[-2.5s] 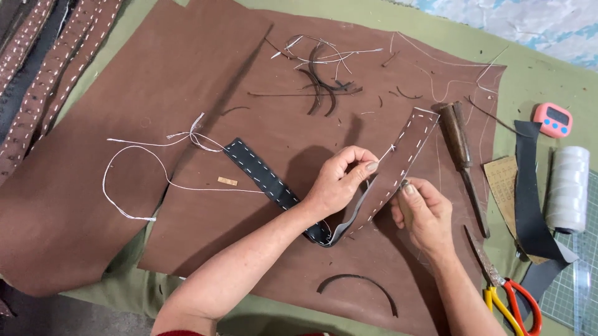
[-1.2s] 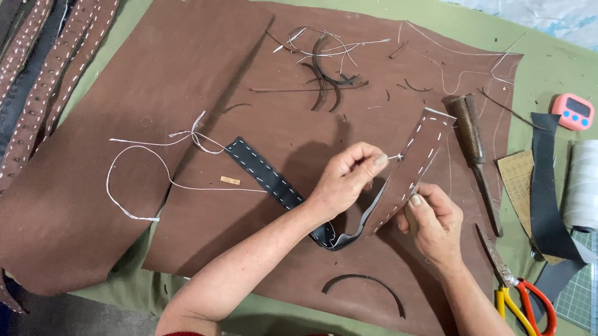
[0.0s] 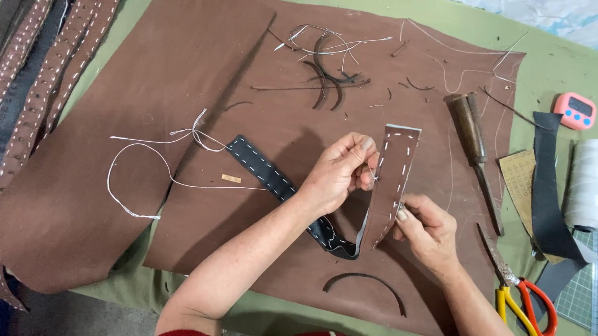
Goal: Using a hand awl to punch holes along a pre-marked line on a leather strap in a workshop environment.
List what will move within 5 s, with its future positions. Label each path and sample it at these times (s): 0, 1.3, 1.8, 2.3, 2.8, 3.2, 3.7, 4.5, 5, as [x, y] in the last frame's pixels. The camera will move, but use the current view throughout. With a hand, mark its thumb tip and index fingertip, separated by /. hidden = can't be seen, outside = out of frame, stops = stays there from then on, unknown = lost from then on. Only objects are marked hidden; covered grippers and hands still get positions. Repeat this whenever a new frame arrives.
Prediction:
awl with light wooden handle: [404, 209] [406, 196] [408, 194] [406, 192] [393, 198] [399, 202] [408, 190] [397, 190] [401, 191]
white stitching thread: [376, 175] [372, 156] [379, 158] [374, 161] [374, 164] [374, 167] [390, 156] [371, 155] [381, 155]
left hand: [368, 140]/[369, 150] [343, 120]/[348, 97] [376, 158]/[380, 153] [371, 165]/[372, 163] [369, 163]/[369, 161] [376, 157]/[379, 156] [382, 163]/[382, 162] [366, 152]/[373, 149] [384, 161]/[383, 165]
right hand: [398, 213]/[392, 206] [404, 199]/[396, 194] [407, 198]/[398, 194] [404, 196]/[396, 192] [391, 204]/[386, 200] [396, 206]/[392, 199] [406, 195]/[404, 186] [392, 194]/[397, 182] [399, 194]/[397, 186]

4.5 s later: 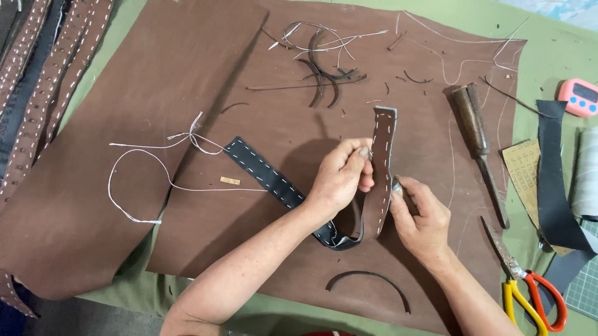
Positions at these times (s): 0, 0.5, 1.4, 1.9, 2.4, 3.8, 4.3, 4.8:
brown and black stitched leather strap: [374, 217] [376, 215] [372, 217] [369, 216] [369, 217] [359, 221] stops
white stitching thread: [370, 153] [379, 153] [380, 159] [379, 159] [382, 159] hidden hidden [338, 129]
left hand: [364, 150]/[372, 146] [382, 159]/[382, 163] [384, 165]/[378, 170] [384, 164]/[377, 169] [385, 165]/[378, 162] [378, 149]/[375, 150] [377, 147]/[374, 147] [388, 166]/[367, 138]
right hand: [392, 192]/[397, 180] [400, 191]/[398, 184] [408, 191]/[397, 187] [400, 197]/[401, 188] [400, 196]/[405, 181] [383, 205]/[396, 185] [401, 201]/[387, 202] [380, 198]/[394, 176]

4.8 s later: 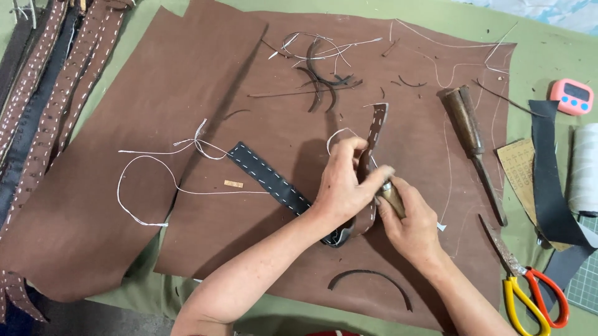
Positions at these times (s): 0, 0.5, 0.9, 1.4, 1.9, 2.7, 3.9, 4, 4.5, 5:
brown and black stitched leather strap: [361, 219] [347, 221] stops
white stitching thread: [336, 134] [337, 137] [339, 137] [342, 136] [344, 139] [346, 141] hidden hidden hidden [364, 154]
left hand: [386, 170]/[365, 143] [360, 154]/[362, 146] [358, 152]/[362, 133] [360, 159]/[373, 146] [354, 159]/[370, 146] [359, 160]/[377, 147] [356, 156]/[368, 133] stops
right hand: [380, 201]/[393, 180] [394, 193]/[375, 190] [384, 200]/[394, 176] [390, 197]/[394, 179] [392, 198]/[391, 184] [394, 193]/[379, 188] [383, 200]/[390, 181] stops

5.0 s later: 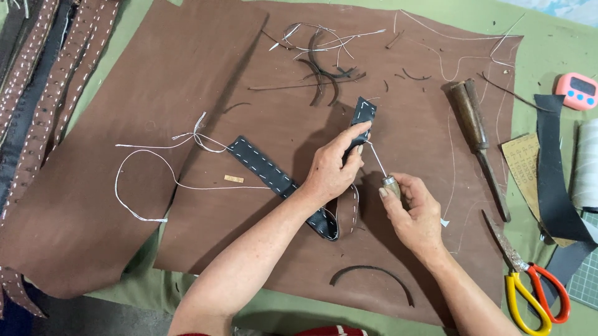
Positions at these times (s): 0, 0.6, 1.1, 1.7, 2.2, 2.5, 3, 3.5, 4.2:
brown and black stitched leather strap: [347, 215] [348, 218] [346, 218] [356, 225] [352, 223] [351, 220] [346, 214] stops
awl with light wooden handle: [391, 185] [413, 173] [422, 171] [434, 169] [456, 168] [458, 167] [409, 187] stops
white stitching thread: [369, 143] [389, 140] [427, 149] stops
left hand: [356, 148]/[368, 124] [360, 155]/[375, 131] [359, 156]/[359, 110] [390, 183]/[414, 152] [399, 180]/[398, 172] [388, 171]/[391, 162] [371, 155]/[371, 145] [374, 157]/[375, 147] [375, 160]/[379, 151]
right hand: [383, 192]/[392, 177] [410, 176]/[415, 164] [577, 163]/[581, 180] [409, 171]/[424, 171] [421, 178]/[428, 167] [440, 167]/[449, 154] [403, 196]/[402, 169] [402, 196]/[400, 172] [400, 196]/[398, 171]

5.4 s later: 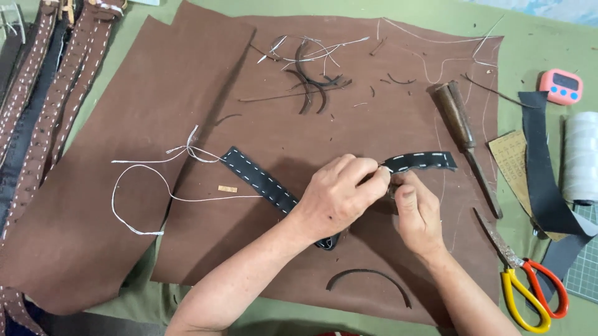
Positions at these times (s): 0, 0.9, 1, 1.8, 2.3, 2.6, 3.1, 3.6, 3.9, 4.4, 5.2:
brown and black stitched leather strap: [346, 210] [351, 196] [351, 196] [352, 206] [353, 204] [354, 204] [354, 206] [354, 198] [355, 198] [351, 232] [364, 225]
awl with light wooden handle: [396, 191] hidden hidden hidden hidden hidden hidden hidden hidden [393, 201] [402, 206]
white stitching thread: [387, 170] [402, 162] [400, 159] [407, 188] [393, 153] [397, 156] [415, 207] [412, 164] [415, 177] [399, 196] [394, 185]
left hand: [381, 176]/[382, 176] [388, 181]/[390, 182] [388, 181]/[391, 182] [394, 190]/[398, 188] [389, 190]/[392, 189] [391, 189]/[395, 189] [388, 187]/[391, 187] [388, 182]/[391, 184] [389, 183]/[395, 183] [372, 171]/[367, 164] [371, 172]/[374, 155]
right hand: [406, 183]/[381, 178] [409, 161]/[384, 191] [408, 161]/[384, 190] [418, 160]/[391, 190] [406, 167]/[390, 189] [412, 167]/[393, 190] [403, 159]/[385, 190] [402, 158]/[388, 190] [408, 156]/[391, 185] [402, 204]/[387, 217] [414, 211]/[396, 217]

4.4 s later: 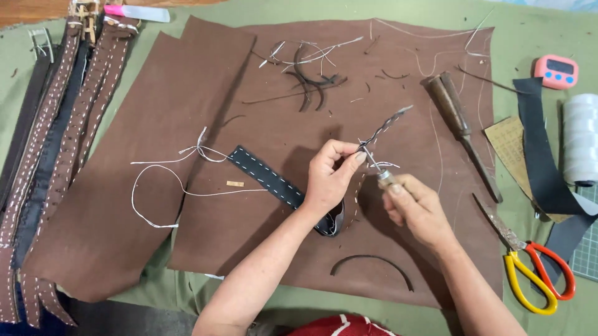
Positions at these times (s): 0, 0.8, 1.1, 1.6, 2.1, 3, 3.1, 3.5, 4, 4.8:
brown and black stitched leather strap: [348, 210] [361, 204] [362, 205] [362, 205] [364, 207] [362, 215] [363, 213] [362, 204] stops
awl with light wooden handle: [386, 180] [397, 186] [398, 185] [396, 186] [394, 187] [386, 199] [389, 194] [395, 186] [385, 189] [381, 189]
white stitching thread: [379, 163] [378, 158] [379, 159] [379, 159] [373, 159] [362, 164] [361, 165] [360, 154] [353, 166] [360, 160]
left hand: [364, 152]/[360, 147] [364, 154]/[366, 139] [360, 155]/[364, 154] [361, 158]/[364, 153] [355, 156]/[357, 152] [347, 162]/[347, 165] [348, 162]/[349, 166] [352, 158]/[348, 166] [344, 150]/[344, 147] [361, 155]/[355, 162]
right hand: [394, 181]/[381, 196] [407, 189]/[392, 197] [408, 189]/[395, 202] [405, 191]/[393, 205] [401, 193]/[395, 201] [395, 204]/[388, 208] [398, 200]/[390, 207] [405, 190]/[393, 201] [390, 192]/[385, 200] [386, 195]/[380, 204]

